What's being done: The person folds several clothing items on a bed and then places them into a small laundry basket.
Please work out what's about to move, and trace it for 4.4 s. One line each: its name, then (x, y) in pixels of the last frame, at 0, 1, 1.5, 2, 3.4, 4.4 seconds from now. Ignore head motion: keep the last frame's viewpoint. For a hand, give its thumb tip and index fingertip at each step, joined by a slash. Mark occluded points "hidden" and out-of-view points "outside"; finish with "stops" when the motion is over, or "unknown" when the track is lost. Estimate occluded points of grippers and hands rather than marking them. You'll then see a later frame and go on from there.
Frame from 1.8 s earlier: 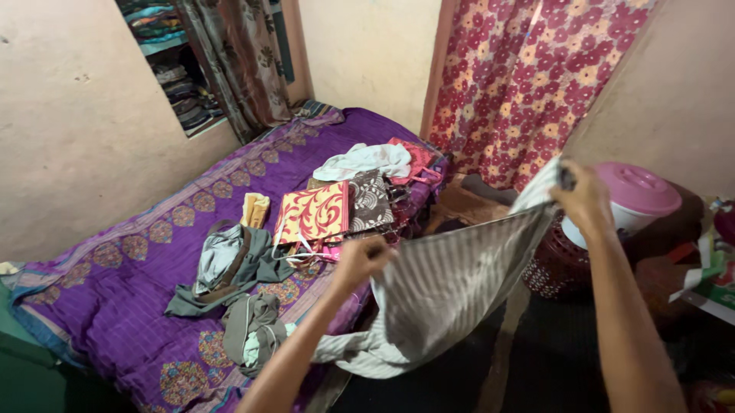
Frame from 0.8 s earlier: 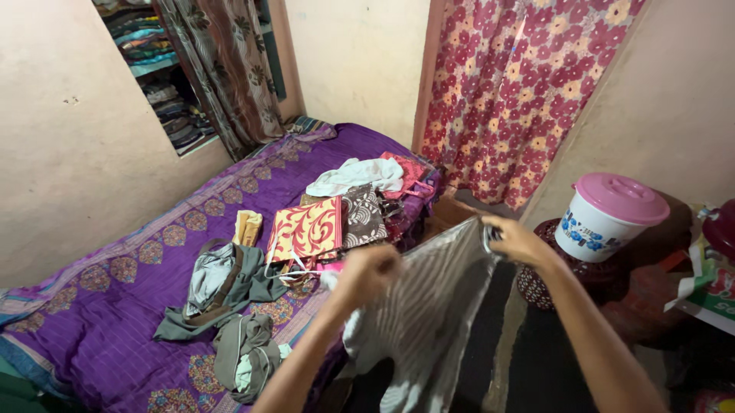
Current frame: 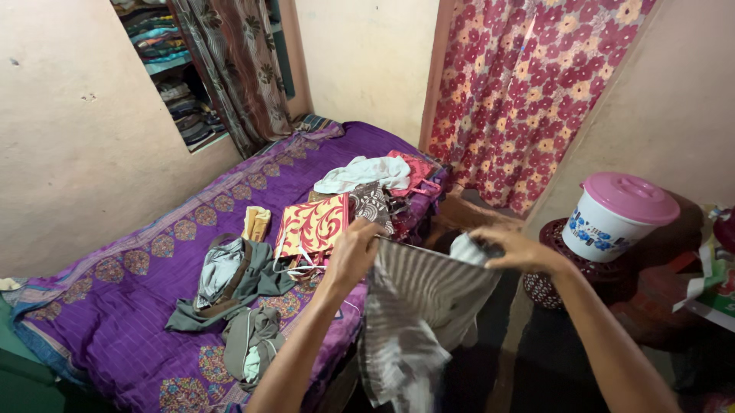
grey and white striped cloth: (419, 310) (410, 329) (404, 302) (415, 310) (420, 328) (421, 314)
left hand: (379, 240)/(384, 235) (454, 296)/(447, 288) (380, 250)/(385, 244) (354, 237)/(355, 229) (369, 240)/(374, 237) (435, 307)/(449, 292)
right hand: (485, 262)/(473, 228) (457, 221)/(464, 199) (449, 273)/(432, 241) (460, 288)/(431, 266) (467, 299)/(423, 287) (446, 240)/(458, 215)

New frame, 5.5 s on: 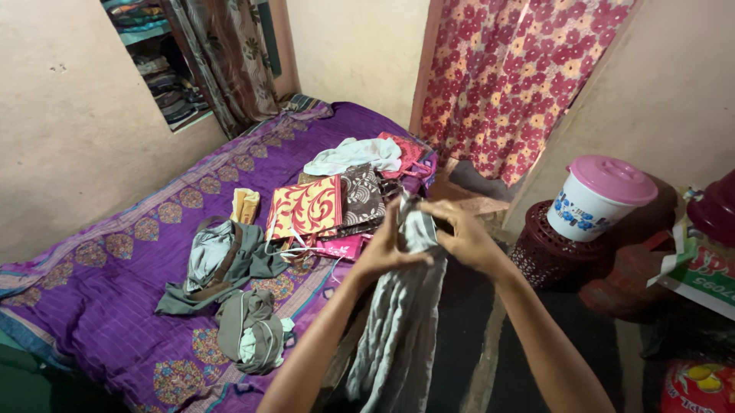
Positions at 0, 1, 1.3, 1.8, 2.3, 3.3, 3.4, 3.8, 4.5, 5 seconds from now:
grey and white striped cloth: (402, 304) (442, 260) (411, 268) (448, 296) (513, 234) (617, 188) (625, 184) (630, 186) (644, 125) (584, 153)
left hand: (429, 262)/(407, 196) (369, 257)/(376, 246) (422, 256)/(426, 247) (455, 283)/(455, 265) (473, 227)/(484, 212) (604, 210)/(599, 183) (601, 199)/(598, 184) (589, 153)/(592, 142) (612, 196)/(589, 156) (555, 148)/(564, 147)
right hand: (438, 237)/(419, 208) (638, 245)/(646, 229) (449, 294)/(473, 241) (471, 240)/(469, 232) (562, 247)/(556, 225) (615, 180)/(631, 169) (623, 175)/(629, 167) (645, 179)/(638, 169) (657, 119)/(665, 104) (621, 160)/(611, 158)

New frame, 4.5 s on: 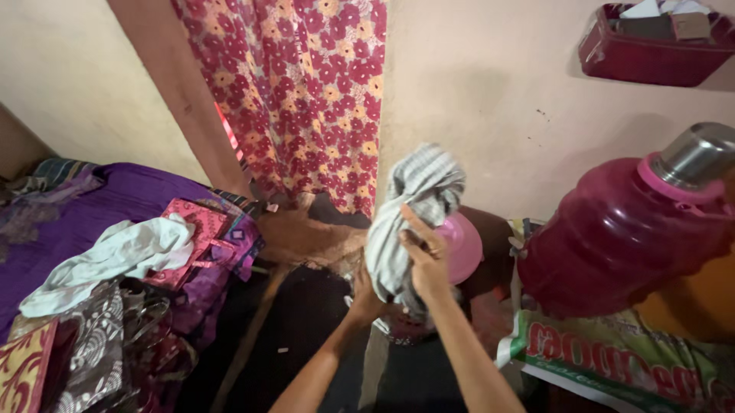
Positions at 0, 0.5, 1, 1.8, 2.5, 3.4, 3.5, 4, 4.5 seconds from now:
grey and white striped cloth: (408, 218) (372, 236) (351, 258) (355, 320) (390, 344) (528, 374) (557, 382) outside outside
white bucket with pink lid: (456, 249) (456, 249) (456, 249) (427, 247) (455, 275) (678, 367) (715, 382) outside outside
left hand: (402, 309)/(368, 253) (339, 232)/(353, 223) (323, 254)/(328, 242) (320, 327)/(327, 312) (355, 332)/(368, 315) (501, 347)/(516, 341) (532, 350)/(548, 346) (662, 386)/(677, 387) (663, 403)/(674, 402)
right hand: (399, 236)/(404, 211) (408, 250)/(403, 239) (468, 273)/(470, 277) (458, 253)/(454, 264) (505, 295)/(502, 304) outside outside outside outside

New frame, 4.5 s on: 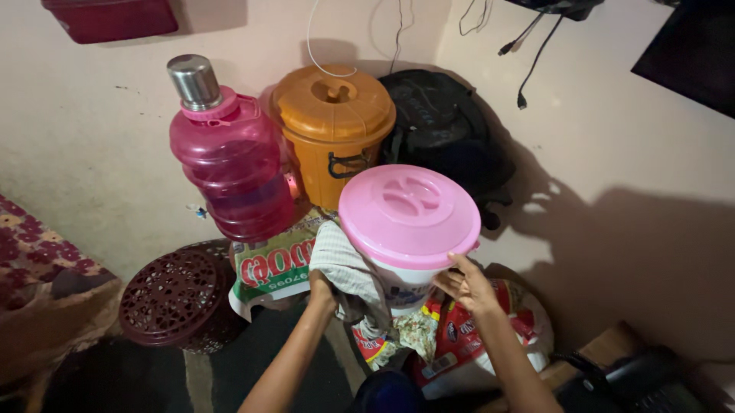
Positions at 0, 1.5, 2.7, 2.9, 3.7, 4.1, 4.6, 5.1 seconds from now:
grey and white striped cloth: (347, 273) (375, 342) (443, 353) (425, 342) (292, 333) (175, 399) (141, 396) (165, 390)
white bucket with pink lid: (409, 232) (473, 305) (522, 319) (516, 309) (516, 309) (516, 309) hidden hidden
left hand: (323, 256)/(336, 249) (351, 311)/(359, 305) (417, 326)/(421, 318) (402, 326)/(409, 319) (243, 387)/(222, 349) (144, 411)/(180, 376) (123, 407)/(121, 405) (160, 389)/outside
right hand: (450, 256)/(449, 259) (494, 336)/(495, 342) (504, 361)/(550, 374) (450, 370)/(481, 325) (325, 334)/(323, 304) (174, 386)/(170, 366) (174, 374)/(168, 367) (198, 328)/(193, 318)

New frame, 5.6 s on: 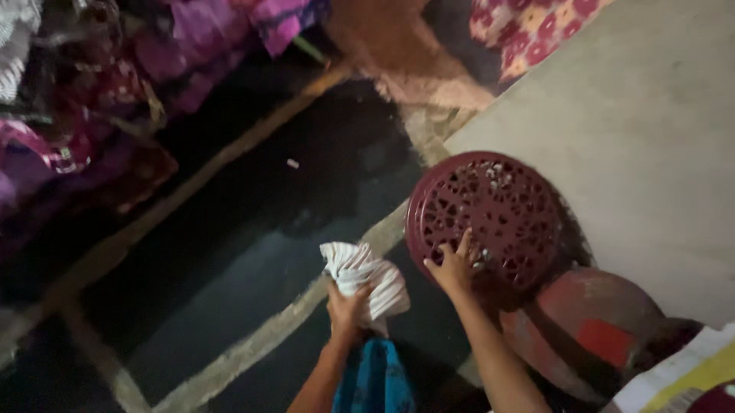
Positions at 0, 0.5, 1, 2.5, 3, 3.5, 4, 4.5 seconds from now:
grey and white striped cloth: (367, 281) (390, 267) (400, 250) (358, 246) (458, 233) hidden hidden hidden
maroon perforated basket lid: (485, 225) (480, 219) (487, 221) (551, 213) (548, 242) (499, 235) (481, 235) (470, 252)
left hand: (369, 286)/(336, 281) (399, 281)/(366, 264) (409, 271)/(385, 252) (363, 265)/(373, 238) (449, 263)/(426, 226) (390, 293)/(378, 270) (390, 300)/(382, 276) (328, 319)/(304, 280)
right hand: (425, 264)/(439, 249) (427, 260)/(446, 256) (436, 256)/(452, 257) (561, 212)/(576, 219) (550, 236)/(558, 238) (445, 256)/(464, 235) (415, 266)/(432, 231) (354, 285)/(365, 244)

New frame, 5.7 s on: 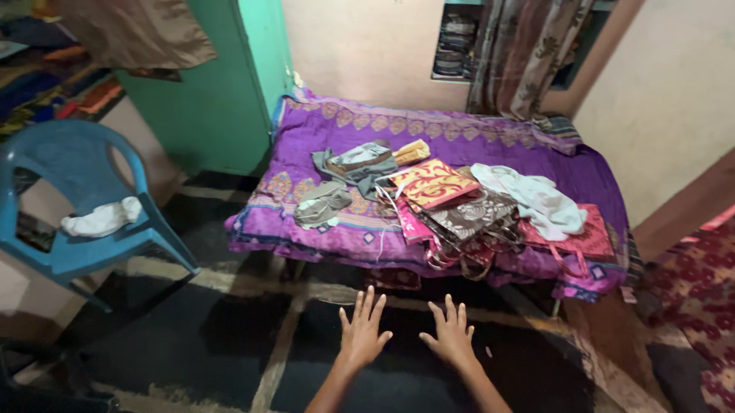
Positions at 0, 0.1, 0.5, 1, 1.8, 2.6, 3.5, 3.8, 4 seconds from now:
grey garment with white piping: (322, 203) (322, 203) (322, 203) (322, 203) (322, 203) (342, 205) (340, 177) (329, 106) (324, 93)
left hand: (389, 334)/(380, 294) (384, 327)/(377, 287) (342, 283)/(338, 246) (304, 242)/(297, 211) (306, 207)/(307, 183) (318, 213)/(322, 198) (319, 200)/(321, 195) (323, 144)/(324, 144) (324, 97)/(330, 99)
right hand: (421, 337)/(431, 303) (416, 330)/(425, 295) (393, 268)/(396, 238) (353, 236)/(353, 213) (345, 210)/(353, 192) (356, 220)/(359, 213) (358, 167)/(362, 166) (350, 105)/(353, 103) (342, 99)/(345, 97)

